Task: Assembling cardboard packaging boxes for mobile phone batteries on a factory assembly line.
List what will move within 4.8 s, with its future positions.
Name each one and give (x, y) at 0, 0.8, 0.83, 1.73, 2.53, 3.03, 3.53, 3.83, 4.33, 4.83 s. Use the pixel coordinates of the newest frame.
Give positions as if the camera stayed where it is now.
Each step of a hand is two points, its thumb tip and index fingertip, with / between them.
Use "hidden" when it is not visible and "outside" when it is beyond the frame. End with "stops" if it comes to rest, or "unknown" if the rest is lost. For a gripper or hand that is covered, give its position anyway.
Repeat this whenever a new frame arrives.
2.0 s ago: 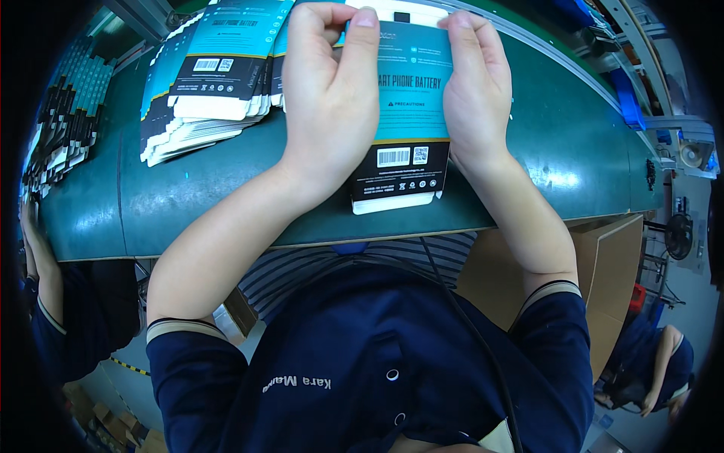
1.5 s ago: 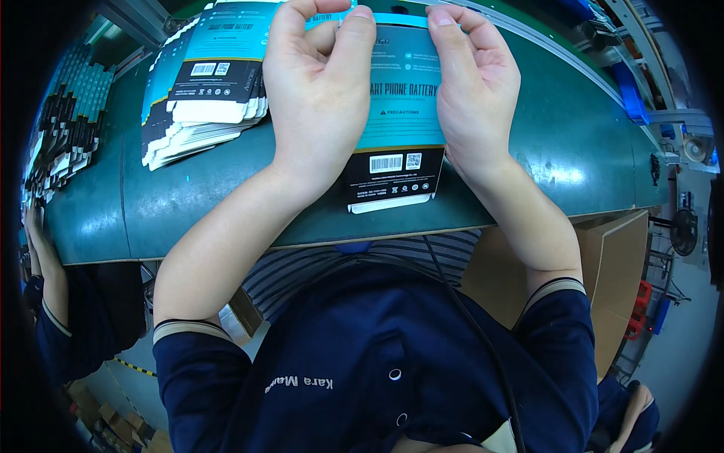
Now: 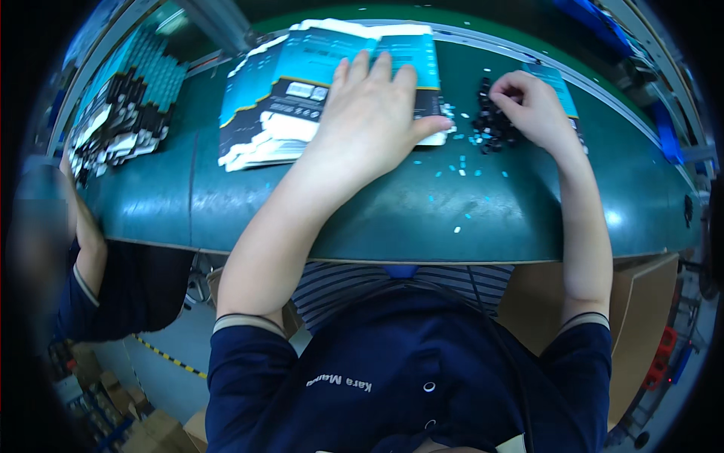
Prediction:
rubber-banded bundle of flat boxes: hidden hidden hidden hidden hidden outside (126, 380) (135, 336) (133, 273) (112, 229)
rubber-banded bundle of flat boxes: hidden hidden hidden hidden hidden outside (132, 357) (118, 331) (121, 218) (160, 152)
left hand: (437, 117)/(403, 67) (377, 60)/(321, 37) (370, 61)/(316, 39) (363, 38)/(332, 34) (334, 5)/(323, 3) (167, 311)/(167, 294) (145, 408)/(95, 359) (144, 336)/(93, 287) (118, 235)/(136, 185) (123, 178)/(151, 134)
right hand: (494, 96)/(496, 92) (522, 81)/(517, 69) (510, 79)/(504, 66) (503, 80)/(499, 73) (502, 68)/(504, 60) (493, 71)/(498, 54) (331, 39)/(317, 19) (126, 248)/(146, 250) (184, 155)/(211, 119) (214, 101)/(219, 101)

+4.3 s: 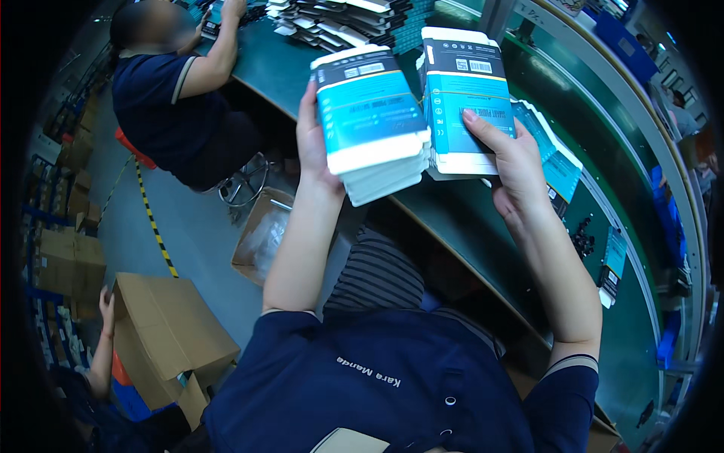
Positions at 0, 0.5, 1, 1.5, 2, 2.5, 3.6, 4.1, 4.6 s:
rubber-banded bundle of flat boxes: (371, 122) (390, 85) (401, 75) (388, 79) (396, 105) hidden (371, 77) stops
rubber-banded bundle of flat boxes: (466, 104) (472, 99) (461, 79) (461, 77) (448, 92) (433, 68) (418, 111) stops
white-strapped bundle of flat boxes: hidden hidden hidden hidden (102, 326) (102, 326) (319, 130) (428, 43) (435, 48)
left hand: (312, 84)/(363, 75) (352, 59)/(406, 63) (372, 57)/(423, 63) (380, 61)/(417, 69) (420, 64)/(374, 25) (434, 57)/(415, 47) (308, 202)/(320, 141) (412, 38)/(393, 24) (429, 76)/(376, 28)
right hand: (464, 113)/(470, 109) (487, 106)/(470, 102) (483, 83)/(462, 86) (474, 93)/(485, 81) (451, 87)/(486, 62) (397, 96)/(443, 59) (350, 153)/(344, 123) (445, 50)/(456, 33) (500, 106)/(507, 82)

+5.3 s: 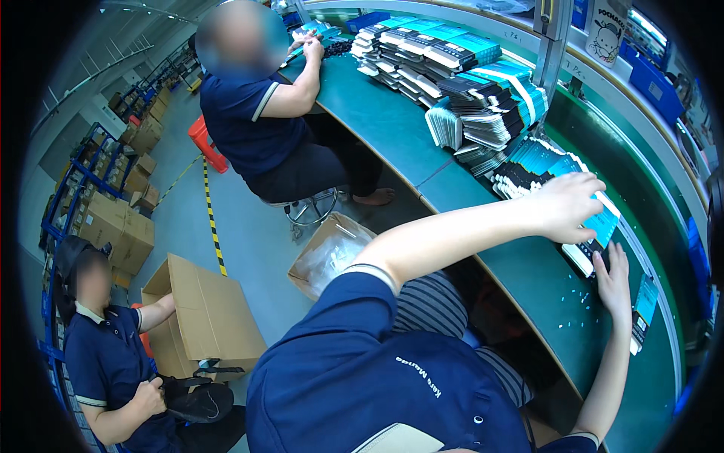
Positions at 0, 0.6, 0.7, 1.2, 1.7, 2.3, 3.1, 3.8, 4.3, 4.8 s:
teal and black battery box: (592, 236) (592, 236) (592, 236) (592, 236) (592, 236) (592, 236) (592, 236) (611, 265) (611, 280) (609, 278)
white-strapped bundle of flat boxes: hidden (155, 284) (155, 284) (155, 284) (155, 284) (418, 151) stops
left hand: (591, 236)/(595, 209) (593, 228)/(592, 193) (589, 221)/(586, 186) (590, 209)/(583, 186) (424, 248)/(429, 250) (424, 172)/(402, 155) (566, 195)/(561, 159) (624, 251)/(628, 231) (627, 268)/(637, 242) (623, 269)/(639, 239)
right hand: (596, 255)/(612, 244) (622, 265)/(630, 256) (622, 270)/(630, 262) (616, 269)/(617, 267) (619, 267)/(619, 264) (620, 266)/(621, 261) (644, 268)/(646, 261) (649, 256)/(652, 249) (643, 251)/(651, 247) (639, 252)/(645, 252)

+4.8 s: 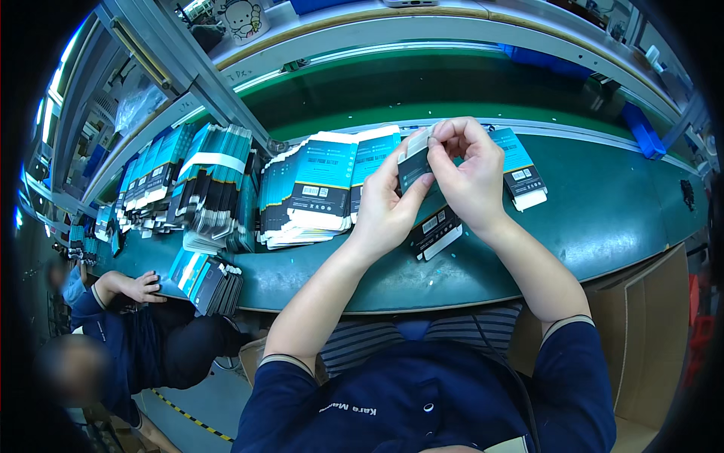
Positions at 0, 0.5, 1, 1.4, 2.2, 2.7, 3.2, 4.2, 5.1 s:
teal and black battery box: (428, 202) (434, 206) (437, 226) (434, 221) (376, 174) (404, 179) (409, 204) (435, 213) (519, 129)
left hand: (432, 179)/(422, 134) (409, 159)/(417, 140) (425, 181)/(418, 165) (409, 169)/(406, 165) (379, 146)/(409, 130) (378, 132)/(415, 139) (393, 139)/(397, 142) (415, 137)/(401, 145) (392, 157)/(352, 137)
right hand: (433, 147)/(437, 140) (431, 149)/(418, 133) (421, 172)/(411, 158) (426, 167)/(421, 155) (444, 145)/(446, 168) (441, 150)/(437, 142) (451, 139)/(447, 122) (458, 118)/(463, 121) (530, 117)/(527, 118)

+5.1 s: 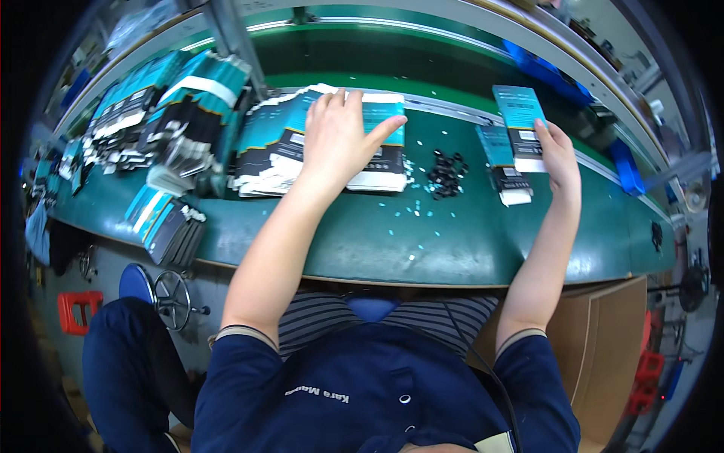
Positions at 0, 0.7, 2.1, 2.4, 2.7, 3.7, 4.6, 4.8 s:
teal and black battery box: (524, 127) (497, 161) stops
teal and black battery box: (382, 142) (382, 142) (430, 189) (431, 191) (431, 192) (447, 212) (430, 213) (435, 194)
small black plastic clip: hidden hidden (443, 131) (441, 131) (441, 132) hidden (433, 146) hidden
left hand: (394, 122)/(356, 94) (404, 157)/(362, 113) (441, 169)/(434, 126) (438, 169)/(435, 124) (438, 169)/(434, 123) (428, 149)/(433, 140) (424, 151)/(408, 135) (423, 128)/(431, 139)
right hand: (532, 121)/(527, 121) (460, 158)/(460, 153) (448, 135)/(456, 119) (444, 136)/(453, 125) (448, 134)/(463, 131) (444, 152)/(433, 132) (452, 139)/(429, 128) (455, 135)/(443, 115)

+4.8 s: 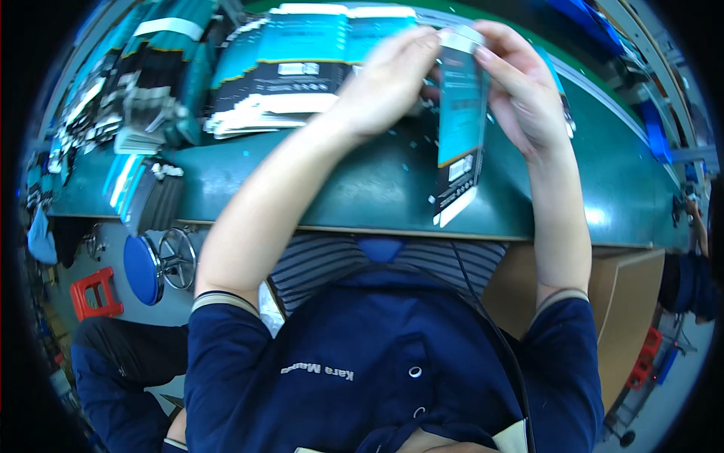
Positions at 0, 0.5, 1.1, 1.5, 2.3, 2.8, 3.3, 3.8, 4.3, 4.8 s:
teal and black battery box: (460, 125) (464, 96) (426, 55) (439, 76) (455, 110) (454, 128) (560, 66) (550, 89) stops
left hand: (443, 39)/(452, 57) (498, 79)/(462, 36) outside/(427, 7) (424, 13)/(408, 6) (432, 32)/(428, 34) (450, 42)/(416, 50) (425, 51)/(391, 27) (428, 84)/(390, 39) (417, 94)/(399, 37) (410, 95)/(390, 34)
right hand: (486, 53)/(468, 28) (498, 46)/(496, 24) (465, 62)/(450, 76) (472, 39)/(484, 10) (498, 44)/(486, 34) (482, 47)/(491, 70) (571, 50)/(560, 46) (469, 70)/(475, 60) (452, 71)/(453, 64) (449, 63)/(441, 57)

